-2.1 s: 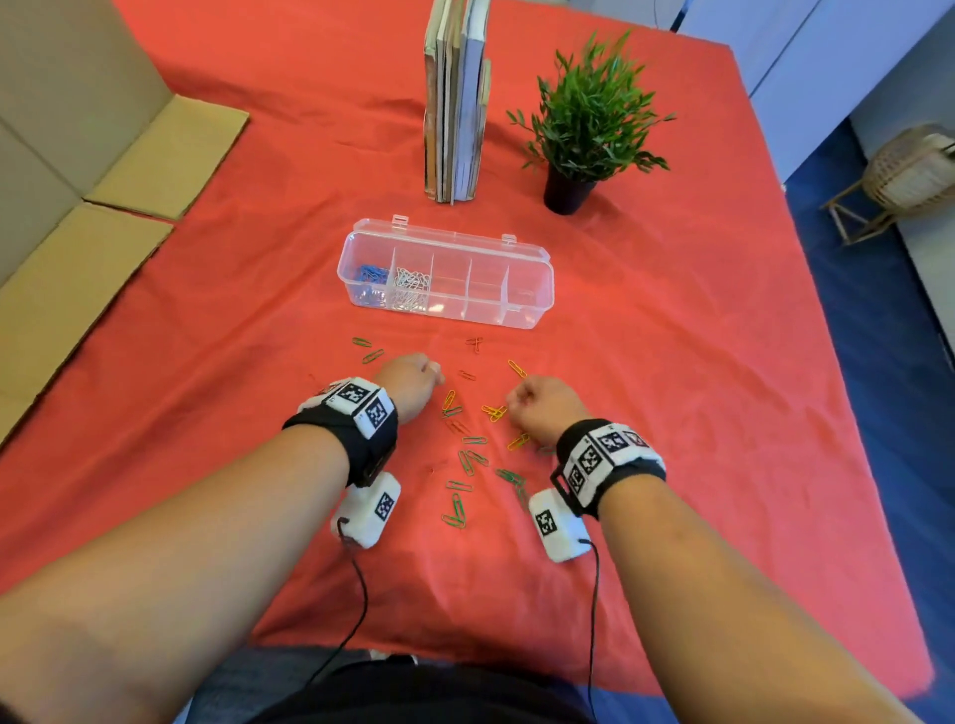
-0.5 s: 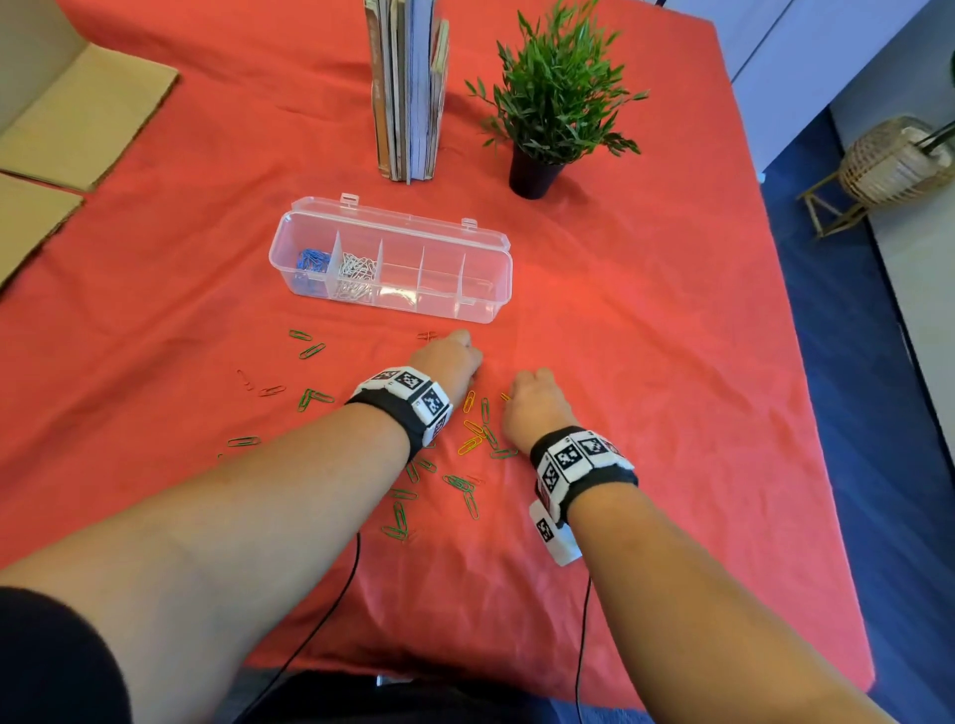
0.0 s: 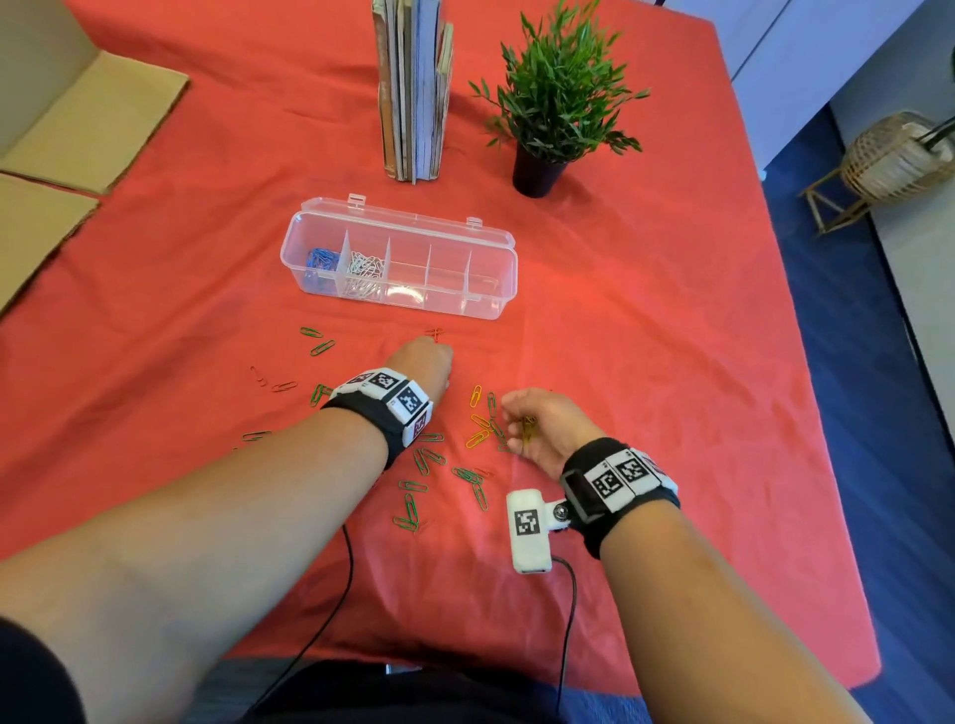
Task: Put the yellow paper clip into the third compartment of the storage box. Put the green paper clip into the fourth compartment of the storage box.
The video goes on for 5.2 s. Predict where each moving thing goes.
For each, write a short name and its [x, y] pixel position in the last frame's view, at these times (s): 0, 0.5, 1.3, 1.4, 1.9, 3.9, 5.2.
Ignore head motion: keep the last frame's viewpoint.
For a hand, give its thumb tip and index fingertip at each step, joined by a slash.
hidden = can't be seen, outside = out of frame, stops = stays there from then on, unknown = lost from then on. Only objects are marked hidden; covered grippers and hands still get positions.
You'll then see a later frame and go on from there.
bunch of yellow paper clips: [527, 428] hidden hidden hidden hidden [476, 321] [402, 277]
left hand: [442, 376]/[441, 365] [427, 391]/[430, 386] [465, 399]/[466, 398] [462, 399]/[463, 397] [469, 421]/[458, 421] [373, 245]/[374, 241] [313, 416]/[326, 399]
right hand: [506, 408]/[503, 402] [482, 436]/[482, 419] [509, 436]/[523, 417] [511, 434]/[524, 415] [510, 410]/[513, 413] [463, 307]/[449, 296] [398, 410]/[397, 402]

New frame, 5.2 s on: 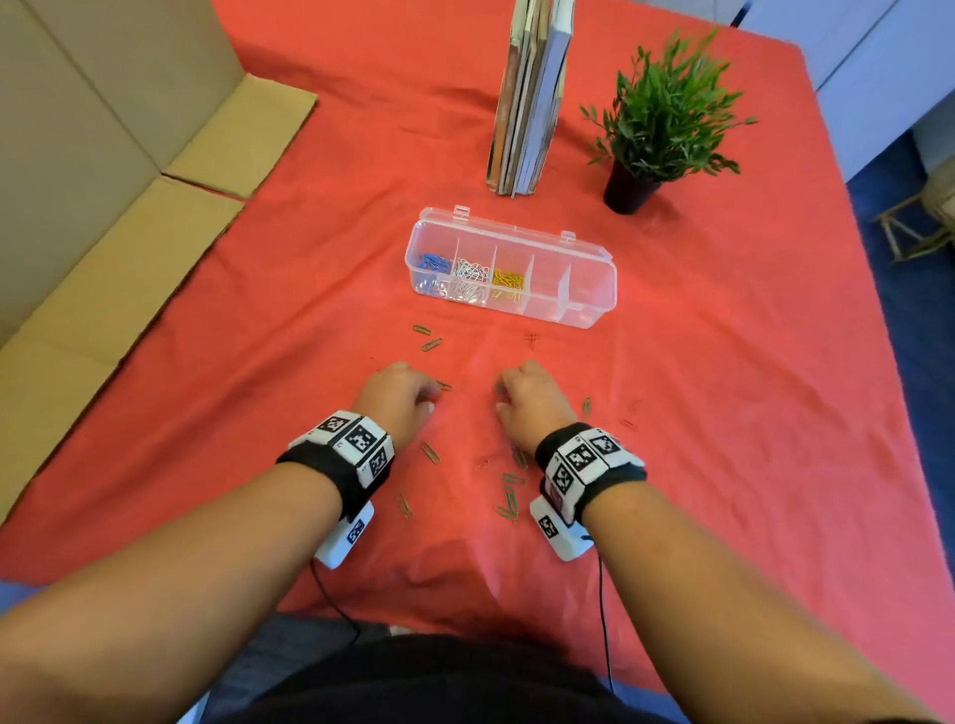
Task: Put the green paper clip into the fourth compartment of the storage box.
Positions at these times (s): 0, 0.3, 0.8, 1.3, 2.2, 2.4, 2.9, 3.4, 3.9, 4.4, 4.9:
bunch of green paper clips: hidden hidden hidden hidden hidden [390, 382] [399, 397] [407, 413] [417, 430] hidden hidden
bunch of green paper clips: hidden hidden hidden hidden hidden hidden hidden hidden [571, 480] [561, 483] [551, 486]
left hand: [429, 405]/[438, 391] [438, 394]/[448, 389] [384, 405]/[410, 397] [367, 423]/[353, 412] [380, 391]/[393, 395] [401, 359]/[411, 366] [436, 348]/[426, 323] [433, 337]/[429, 334] [421, 414]/[441, 407] [412, 379]/[402, 390] [413, 390]/[419, 397]
right hand: [503, 406]/[499, 399] [516, 407]/[506, 398] [549, 452]/[546, 453] [533, 446]/[531, 438] [534, 437]/[530, 440] [562, 416]/[557, 408] [537, 428]/[545, 416] [541, 429]/[532, 413] [560, 467]/[551, 462] [510, 495]/[519, 466] [544, 469]/[545, 465]

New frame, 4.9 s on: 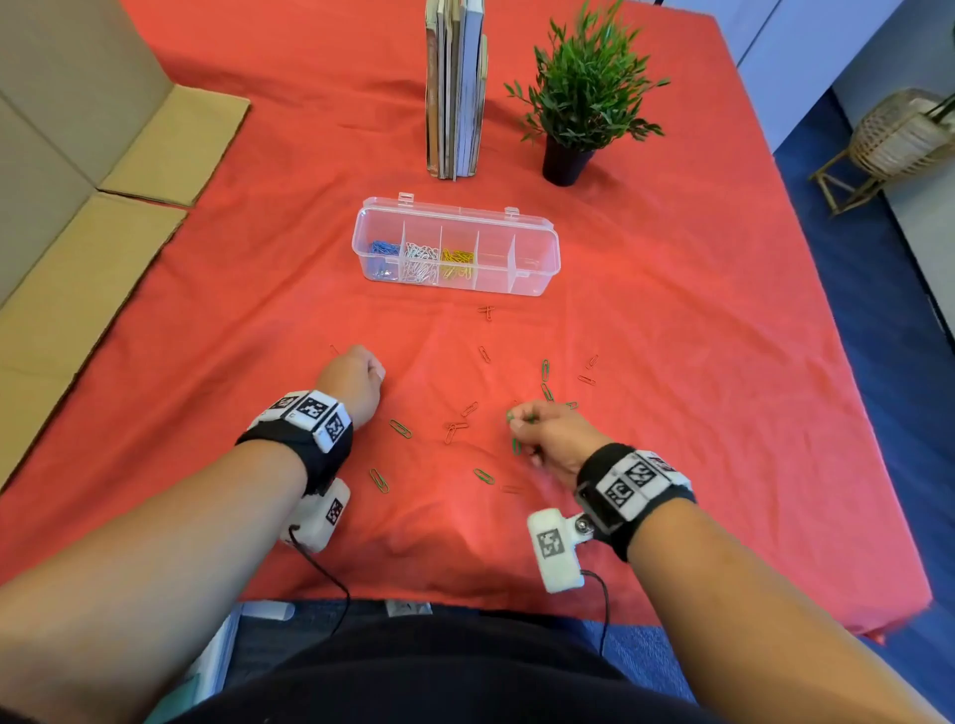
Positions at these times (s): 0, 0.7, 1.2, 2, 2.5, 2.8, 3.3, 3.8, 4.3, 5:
bunch of green paper clips: hidden hidden hidden hidden [437, 377] [503, 367] hidden hidden hidden hidden
bunch of green paper clips: [516, 443] [540, 433] [558, 426] hidden hidden hidden hidden [573, 441] [577, 412] [582, 372]
left hand: [374, 370]/[382, 377] [387, 492]/[384, 480] [399, 398]/[385, 412] [415, 433]/[396, 423] [450, 363]/[469, 356] [520, 344]/[533, 345] [546, 377]/[549, 374] [524, 361]/[525, 371] [531, 385]/[527, 412] [516, 394]/[501, 399]
right hand: [509, 429]/[508, 424] [495, 470]/[480, 451] [548, 407]/[542, 408] [564, 396]/[562, 400] [549, 384]/[558, 386] [562, 401]/[561, 395] [565, 417]/[564, 405] [557, 421]/[558, 417] [552, 437]/[552, 430] [582, 359]/[574, 346]

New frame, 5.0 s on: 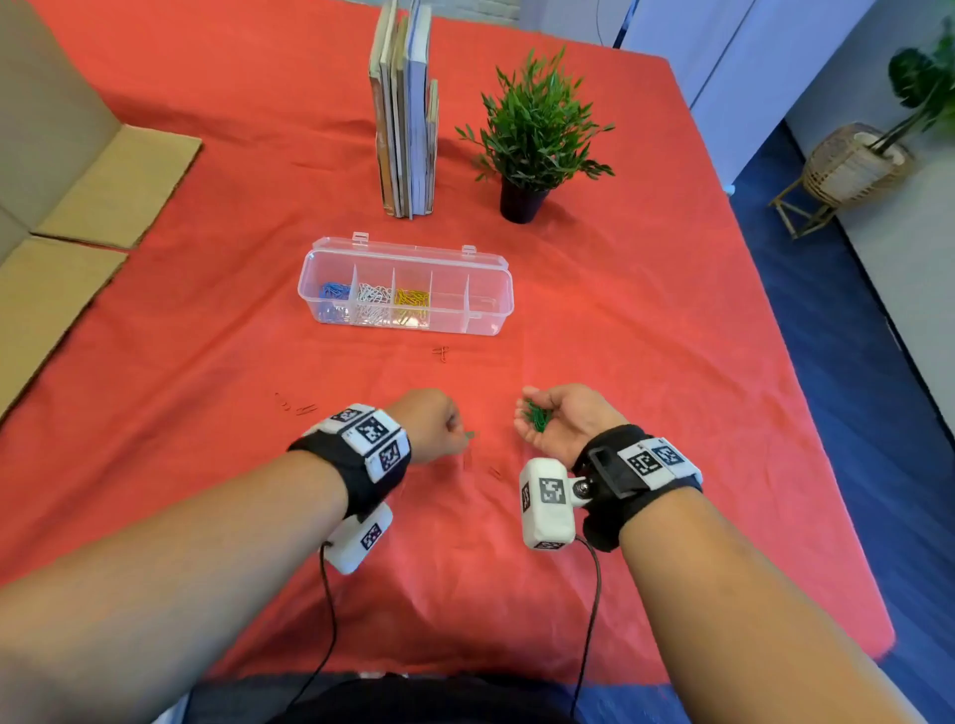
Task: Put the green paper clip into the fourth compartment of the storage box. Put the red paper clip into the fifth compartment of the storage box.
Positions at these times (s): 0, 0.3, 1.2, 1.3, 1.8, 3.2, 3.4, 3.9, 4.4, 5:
bunch of green paper clips: [537, 417] [481, 311] [448, 304] stops
left hand: [466, 443]/[453, 448] [424, 344]/[413, 348] [469, 277]/[463, 291] [460, 276]/[459, 291] [347, 313]/[363, 305] [309, 432]/[325, 425] [279, 429]/[285, 422] [262, 429]/[261, 408] [313, 452]/[307, 442] [324, 443]/[321, 443]
right hand: [535, 405]/[525, 392] [486, 318]/[468, 304] [529, 321]/[522, 309] [522, 334]/[512, 323] [445, 376]/[429, 351] [465, 468]/[460, 456] [479, 491]/[487, 454] [471, 461]/[458, 445] [435, 502]/[431, 488] [454, 506]/[460, 508]

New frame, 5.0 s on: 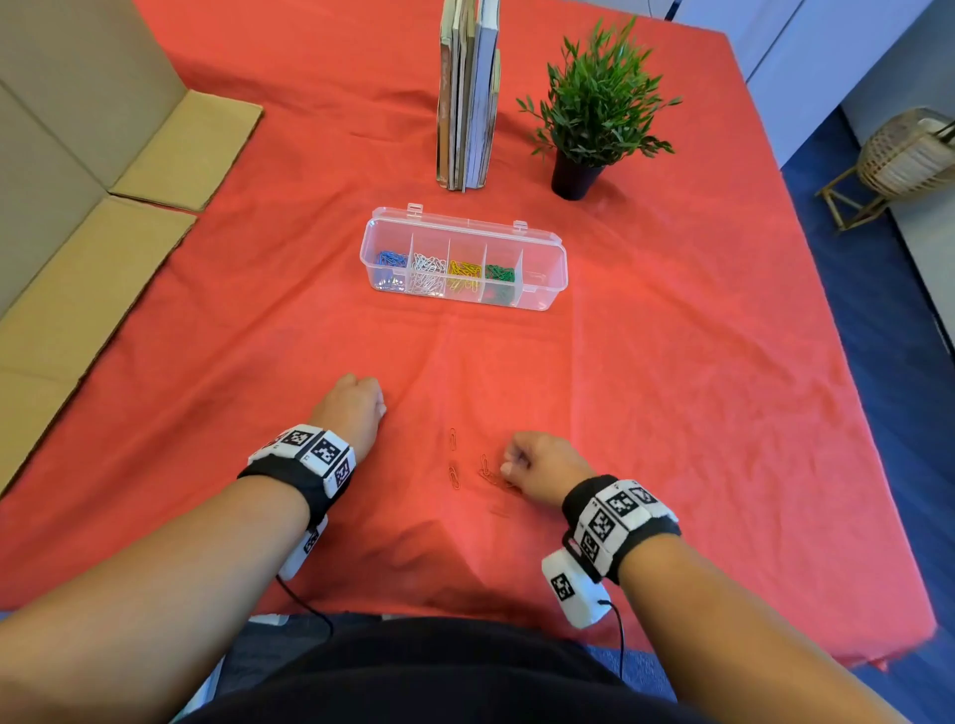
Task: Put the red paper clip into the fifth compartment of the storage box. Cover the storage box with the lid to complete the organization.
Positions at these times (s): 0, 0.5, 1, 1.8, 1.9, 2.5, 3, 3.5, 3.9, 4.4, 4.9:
bunch of red paper clips: hidden hidden hidden hidden [456, 433] hidden hidden hidden hidden hidden [539, 280]
left hand: [382, 404]/[378, 403] [405, 413]/[419, 423] [465, 480]/[449, 466] [451, 443]/[452, 436] [441, 432]/[454, 425] [458, 437]/[458, 426] [437, 425]/[439, 418] [450, 408]/[460, 409] [467, 336]/[484, 327] [525, 268]/[543, 261] [508, 237]/[519, 227]
right hand: [504, 470]/[512, 472] [526, 466]/[518, 462] [513, 484]/[504, 488] [497, 468]/[490, 462] [512, 451]/[504, 449] [499, 432]/[500, 418] [494, 445]/[493, 430] [504, 460]/[512, 471] [506, 466]/[503, 448] [502, 470]/[501, 469] [576, 312]/[585, 313]

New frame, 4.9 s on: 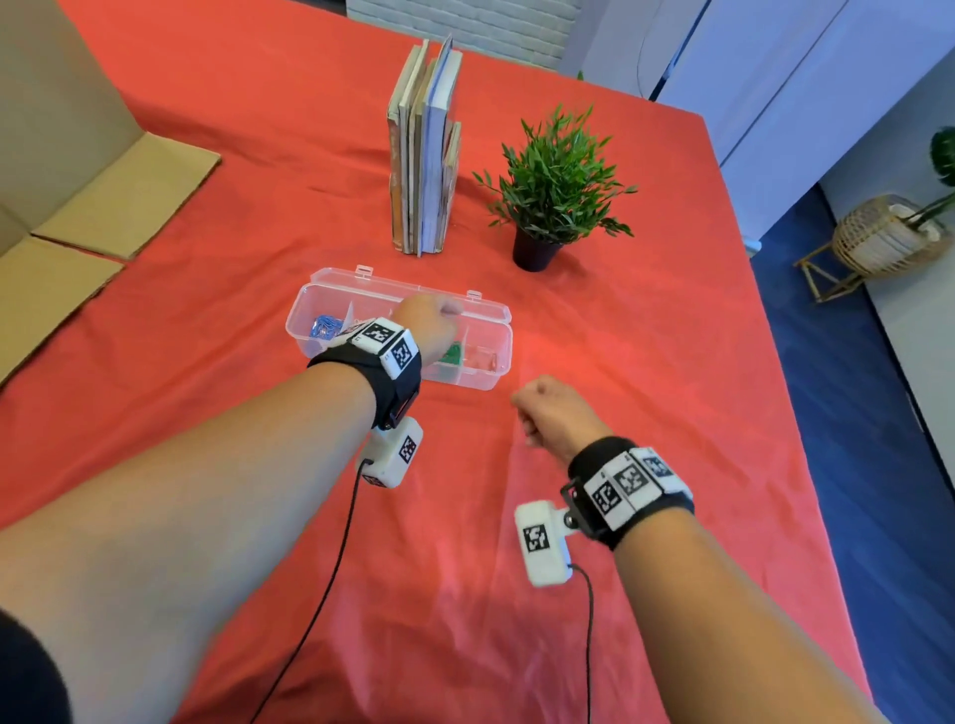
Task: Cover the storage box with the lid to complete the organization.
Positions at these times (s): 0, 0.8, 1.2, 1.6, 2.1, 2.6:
clear plastic storage box with hinged lid: [400, 327] [403, 341] [394, 372] [391, 377] [386, 375] [397, 375]
left hand: [445, 319]/[460, 308] [299, 332]/[302, 315] [271, 366]/[286, 346] [239, 313]/[267, 334] [289, 365]/[289, 344] [288, 365]/[285, 340]
right hand: [511, 405]/[519, 409] [499, 365]/[497, 356] [500, 386]/[489, 371] [522, 370]/[508, 356] [453, 415]/[459, 364] [300, 400]/[333, 337]

